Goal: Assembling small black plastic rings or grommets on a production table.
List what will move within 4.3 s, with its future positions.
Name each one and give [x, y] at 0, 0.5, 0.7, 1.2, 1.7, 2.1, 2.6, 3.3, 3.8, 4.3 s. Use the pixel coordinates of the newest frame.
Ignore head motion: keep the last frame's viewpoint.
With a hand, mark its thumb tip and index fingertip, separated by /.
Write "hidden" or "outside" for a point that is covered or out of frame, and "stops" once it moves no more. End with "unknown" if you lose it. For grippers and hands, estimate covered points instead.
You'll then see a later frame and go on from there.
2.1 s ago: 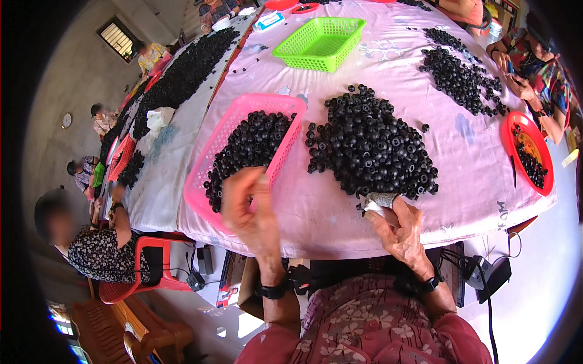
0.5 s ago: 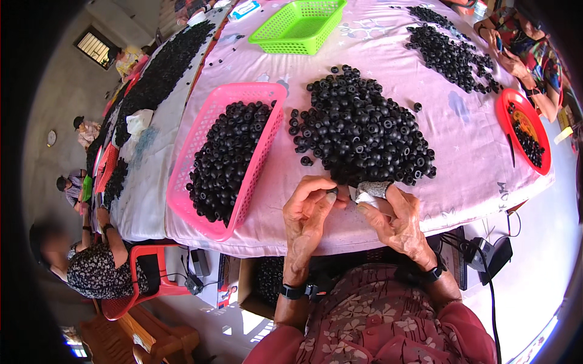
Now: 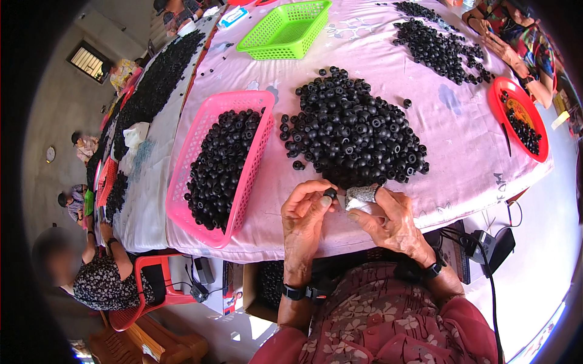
small blade with wrapped handle: [361, 196] [358, 197] [358, 197] [357, 197] [372, 181] [370, 184] [366, 187] [360, 194] stops
small black plastic ring: [330, 193] [331, 194] [331, 194] [330, 194] [342, 208] [328, 195] [323, 193] [329, 191] stops
left hand: [328, 200]/[327, 184] [326, 198]/[326, 186] [327, 198]/[328, 185] [326, 197]/[328, 185] [335, 206]/[338, 196] [324, 200]/[328, 185] [316, 194]/[324, 180] [325, 195]/[324, 183] [330, 199]/[327, 185] [334, 202]/[329, 188]
right hand: [352, 213]/[364, 201] [349, 216]/[366, 206] [350, 215]/[368, 206] [350, 216]/[364, 205] [361, 197]/[368, 185] [359, 200]/[370, 189] [356, 205]/[368, 192] [351, 212]/[363, 200] [350, 215]/[365, 203] [351, 214]/[367, 205]

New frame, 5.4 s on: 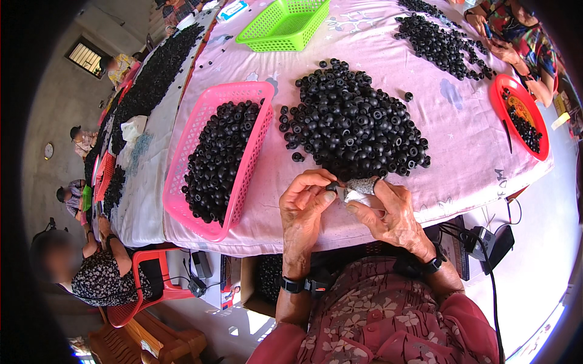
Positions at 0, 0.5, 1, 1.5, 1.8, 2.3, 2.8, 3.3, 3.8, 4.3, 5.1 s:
small blade with wrapped handle: [359, 187] [360, 187] [371, 179] [371, 177] [370, 175] [366, 177] [363, 179] [363, 182] [357, 189] [357, 190] [366, 182]
small black plastic ring: [298, 157] [298, 157] [298, 157] [298, 157] [298, 157] [300, 159] [316, 182] [329, 189] stops
left hand: [334, 197]/[328, 182] [336, 197]/[329, 184] [334, 188]/[336, 178] [339, 188]/[343, 181] [237, 165]/[232, 161] [306, 171]/[301, 156] [316, 185]/[318, 174] [327, 195]/[326, 183] [326, 194]/[323, 180] [325, 194]/[326, 182] [322, 198]/[327, 182]
right hand: [352, 207]/[369, 199] [352, 207]/[360, 190] [358, 195]/[372, 189] [362, 191]/[365, 177] [362, 190]/[366, 178] [358, 193]/[365, 179] [355, 196]/[367, 186] [353, 199]/[366, 188] [349, 209]/[362, 196] [350, 210]/[361, 196] [357, 198]/[367, 184]

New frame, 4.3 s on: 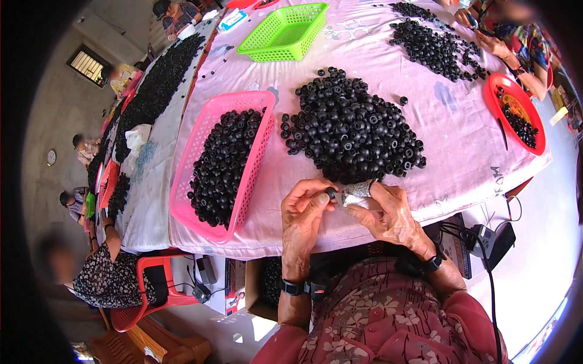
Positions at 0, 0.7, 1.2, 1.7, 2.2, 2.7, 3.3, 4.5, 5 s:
small blade with wrapped handle: [356, 191] [365, 184] [364, 183] [361, 186] [357, 191] [357, 191] [364, 181] stops
right hand: [350, 211]/[360, 197] [356, 199]/[365, 186] [355, 199]/[365, 186] [353, 203]/[361, 188] [349, 209]/[359, 195] [349, 211]/[365, 200] [355, 198]/[369, 192] [354, 197]/[364, 185] [355, 197]/[366, 188]

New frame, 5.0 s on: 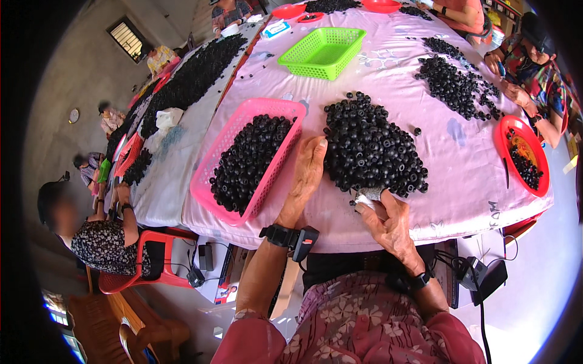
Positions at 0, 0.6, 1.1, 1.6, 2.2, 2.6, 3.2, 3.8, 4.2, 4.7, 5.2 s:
small blade with wrapped handle: [369, 195] [369, 196] [372, 195] [370, 196] [369, 197] [369, 196] [365, 201] [359, 204] [359, 204] [373, 194] [361, 203]
small black plastic ring: hidden hidden hidden [341, 201] [334, 194] [338, 189] [338, 197] stops
left hand: [323, 143]/[323, 142] [330, 189]/[327, 166] [329, 210]/[325, 197] [338, 209]/[336, 193] [328, 197]/[333, 183] [336, 193]/[340, 181] [336, 205]/[334, 190] [333, 205]/[332, 191] [333, 204]/[333, 193] [327, 202]/[330, 188] [336, 206]/[332, 193]
right hand: [361, 208]/[371, 202] [359, 207]/[374, 205] [363, 207]/[371, 196] [360, 208]/[373, 204] [359, 211]/[370, 203] [358, 211]/[369, 201] [354, 215]/[369, 210] [351, 221]/[358, 203] [351, 221]/[357, 204] [361, 207]/[370, 197] [350, 217]/[367, 213]

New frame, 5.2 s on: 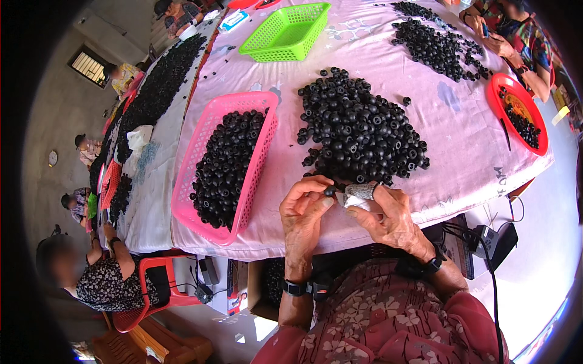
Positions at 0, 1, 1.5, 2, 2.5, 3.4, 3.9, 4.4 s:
small black plastic ring: [330, 191] [332, 198] [325, 192] [307, 193] hidden hidden hidden hidden
small black plastic ring: hidden hidden hidden hidden [298, 191] [300, 193] [321, 187] [327, 193]
left hand: [331, 201]/[323, 187] [335, 208]/[326, 193] [320, 194]/[324, 180] [302, 196]/[301, 185] [223, 203]/[219, 192] [303, 197]/[298, 189] [323, 194]/[319, 179] [329, 200]/[323, 185]

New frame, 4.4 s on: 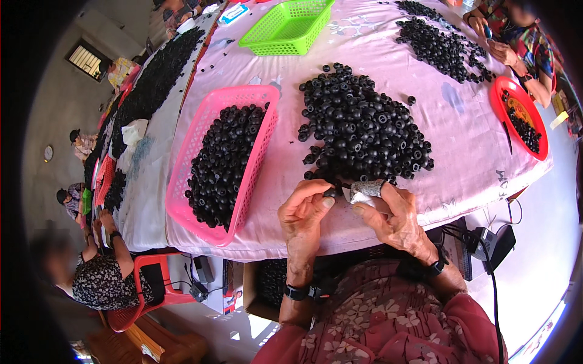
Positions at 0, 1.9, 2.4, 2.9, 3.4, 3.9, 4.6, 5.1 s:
small black plastic ring: [330, 193] [328, 192] [329, 193] [329, 193] [330, 196] [328, 205] [325, 196] [322, 197]
left hand: [331, 200]/[325, 185] [325, 198]/[323, 186] [326, 199]/[324, 187] [327, 200]/[324, 188] [328, 201]/[324, 191] [328, 207]/[326, 198] [326, 201]/[321, 187] [324, 200]/[320, 192]
right hand: [355, 209]/[367, 194] [348, 215]/[363, 199] [348, 214]/[366, 201] [348, 216]/[362, 200] [352, 216]/[358, 197] [358, 199]/[368, 185] [357, 199]/[370, 188] [363, 201]/[379, 192]

